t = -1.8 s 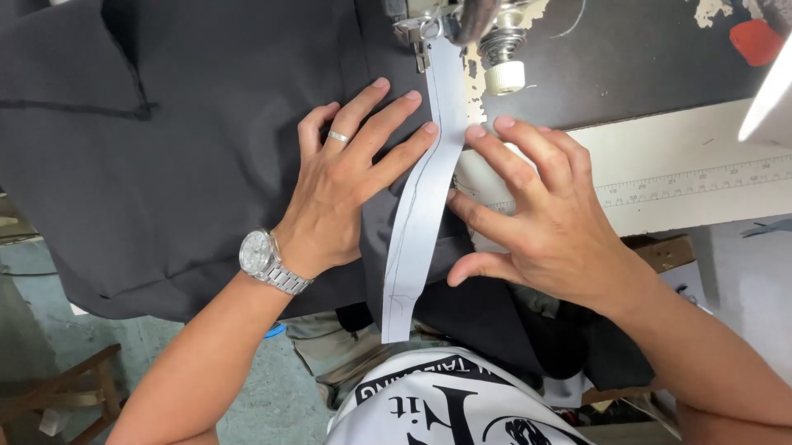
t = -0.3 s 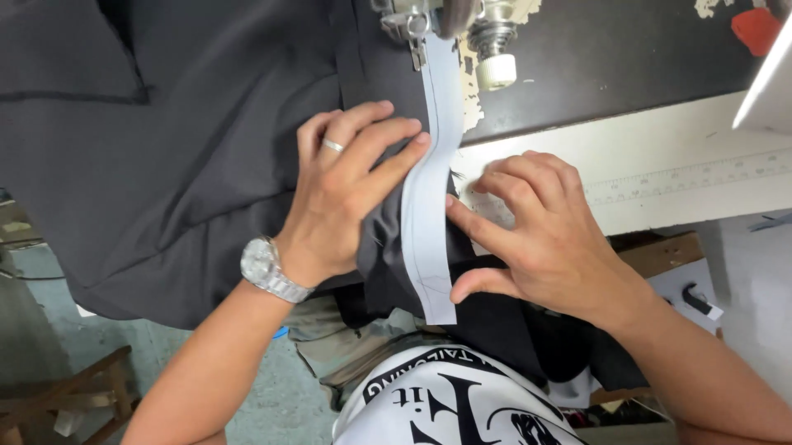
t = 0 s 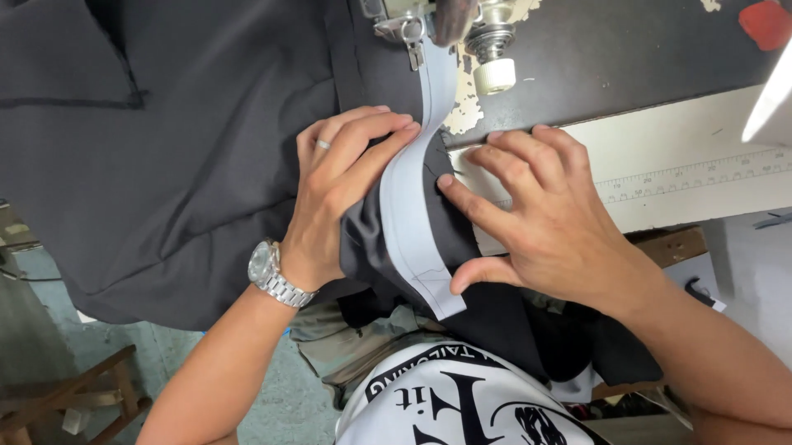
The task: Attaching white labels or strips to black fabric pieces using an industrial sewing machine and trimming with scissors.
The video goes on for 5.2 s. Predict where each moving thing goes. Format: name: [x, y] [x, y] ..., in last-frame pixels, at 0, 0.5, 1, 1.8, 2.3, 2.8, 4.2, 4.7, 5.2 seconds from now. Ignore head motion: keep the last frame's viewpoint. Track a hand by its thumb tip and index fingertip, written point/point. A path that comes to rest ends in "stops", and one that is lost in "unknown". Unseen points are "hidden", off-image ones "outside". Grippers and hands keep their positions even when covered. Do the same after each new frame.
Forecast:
black trousers: [198, 155] [206, 152] [208, 124] [194, 146] [196, 139] [202, 145] [250, 180] [183, 171] [192, 152]
white waistband strip: [406, 179] [451, 183] [455, 174] [435, 191] [430, 189] [434, 196] [457, 180] [443, 206] [392, 190]
left hand: [404, 206]/[416, 130] [385, 175]/[421, 140] [376, 193]/[424, 115] [406, 229]/[419, 115] [412, 216]/[420, 118] [410, 226]/[424, 124] [174, 88]/[145, 46] [380, 161]/[411, 124] [381, 124]/[411, 123]
right hand: [447, 300]/[449, 179] [458, 305]/[500, 212] [473, 263]/[506, 179] [448, 282]/[457, 165] [433, 262]/[467, 170] [446, 280]/[469, 189] [512, 272]/[437, 262] [491, 339]/[496, 242] [440, 370]/[447, 298]

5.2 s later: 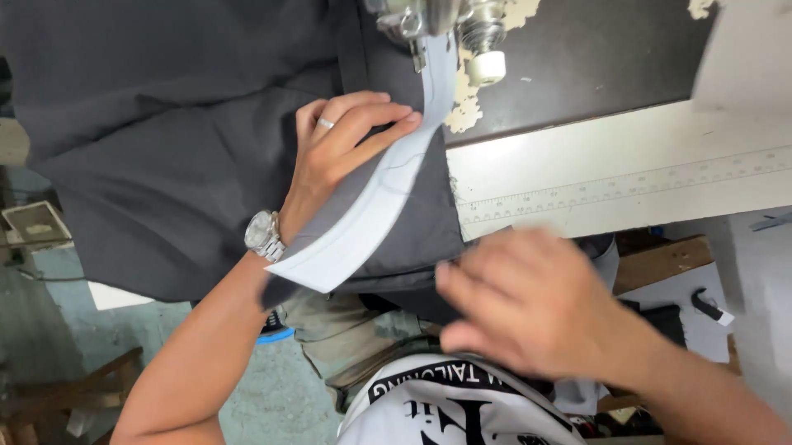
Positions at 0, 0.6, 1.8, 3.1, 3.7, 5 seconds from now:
black trousers: [210, 136] [219, 85] [207, 129] [263, 164] [201, 125] [198, 195]
white waistband strip: [396, 179] [317, 130] [449, 150] [446, 157] [445, 122] [444, 153]
left hand: [387, 116]/[415, 114] [381, 149]/[411, 108] [422, 266]/[441, 151] [191, 109]/[185, 92] [429, 226]/[417, 214] unknown
right hand: [438, 348]/[447, 282] [440, 303]/[445, 197] [470, 336]/[508, 248] [473, 393]/[469, 355] [458, 228]/[468, 202] [465, 231]/[509, 245]

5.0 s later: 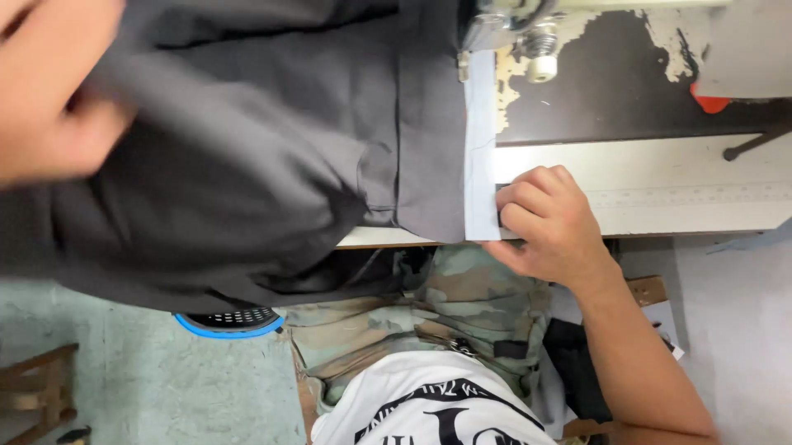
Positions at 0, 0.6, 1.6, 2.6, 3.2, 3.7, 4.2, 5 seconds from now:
black trousers: [260, 148] [279, 89] [296, 97] [274, 126] [283, 122] [275, 132] [281, 128] [294, 106]
white waistband strip: [480, 148] [488, 126] [483, 143] [481, 144] [484, 159] [484, 159] [482, 147] [473, 118]
loose dark thread: [479, 154] [479, 154] [486, 140] hidden [672, 161] stops
right hand: [486, 219]/[527, 231] [508, 200]/[512, 186] [518, 127]/[503, 119] [574, 158]/[610, 151] [482, 108]/[473, 116] [483, 101]/[486, 113] unknown

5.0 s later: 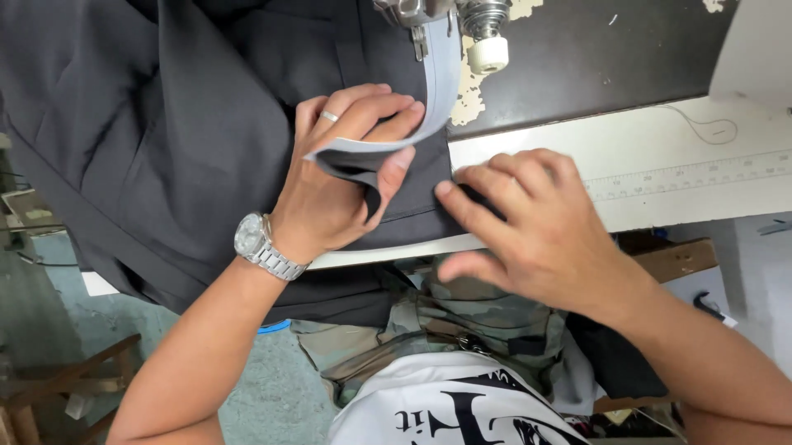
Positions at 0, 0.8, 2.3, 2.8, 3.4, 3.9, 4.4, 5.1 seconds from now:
black trousers: [204, 142] [205, 143] [198, 124] [228, 136] [202, 108] [187, 120] [195, 114] [190, 120]
white waistband strip: [433, 114] [438, 119] [451, 112] [446, 115] [450, 112] [434, 74] [435, 87] [448, 105]
left hand: [403, 150]/[421, 117] [404, 165]/[427, 128] [373, 211]/[430, 102] [112, 9]/outside [404, 273]/[408, 146] [392, 115]/[397, 104] [392, 145]/[410, 96] [422, 183]/[426, 116]
right hand: [433, 269]/[446, 185] [436, 285]/[450, 199] [485, 284]/[507, 184] [448, 274]/[497, 195] [439, 260]/[501, 200] [446, 208]/[460, 141] [418, 243]/[442, 154] [428, 230]/[459, 172]

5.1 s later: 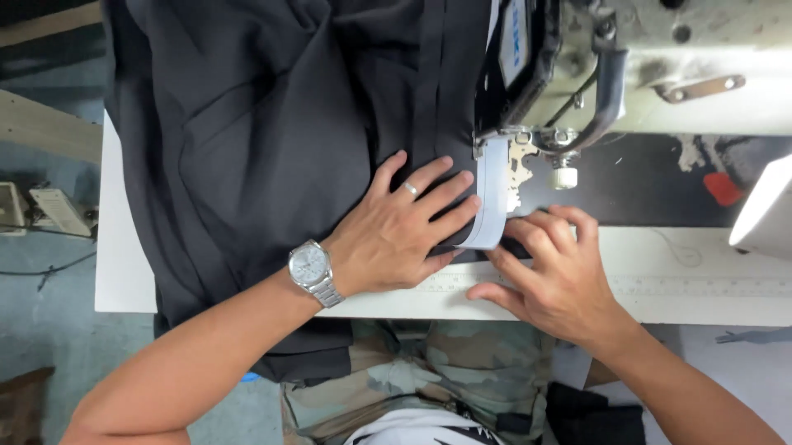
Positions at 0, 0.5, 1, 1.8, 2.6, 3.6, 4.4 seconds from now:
black trousers: [278, 167] [280, 155] [277, 150] [288, 168] [279, 164] [279, 130] [276, 123]
white waistband strip: [493, 198] [492, 190] [489, 192] [495, 177] [493, 210] [495, 178] [493, 174]
left hand: [458, 255]/[474, 203] [456, 247]/[474, 203] [454, 251]/[473, 204] [457, 225]/[473, 194] [460, 291]/[483, 208] [417, 266]/[408, 190] [477, 211]/[473, 194]
right hand: [464, 295]/[496, 251] [462, 298]/[475, 248] [464, 291]/[480, 252] [463, 313]/[475, 245] [493, 331]/[527, 260] [480, 282]/[527, 229] [483, 275]/[500, 216]

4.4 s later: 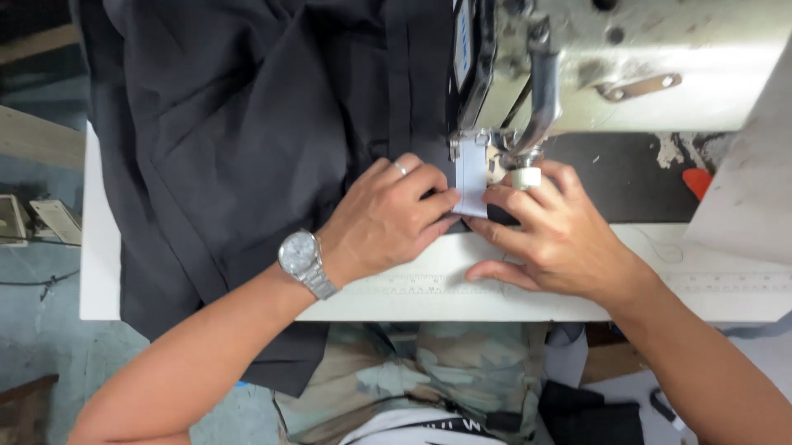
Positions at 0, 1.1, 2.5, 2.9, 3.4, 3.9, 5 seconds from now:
black trousers: [254, 136] [259, 168] [267, 179] [270, 180] [273, 182] [271, 183] [257, 170]
white waistband strip: [470, 179] [456, 161] [472, 185] [477, 190] [474, 191] [473, 193] [478, 171]
left hand: [456, 216]/[452, 199] [433, 183]/[416, 196] [404, 209]/[441, 205] [421, 211]/[442, 200] [442, 231]/[450, 201] [427, 251]/[444, 203] [418, 184]/[432, 171]
right hand: [464, 278]/[479, 220] [462, 268]/[464, 216] [479, 209]/[477, 202] [467, 238]/[522, 232] [462, 248]/[495, 195] [484, 213]/[474, 210] [479, 191]/[491, 181]

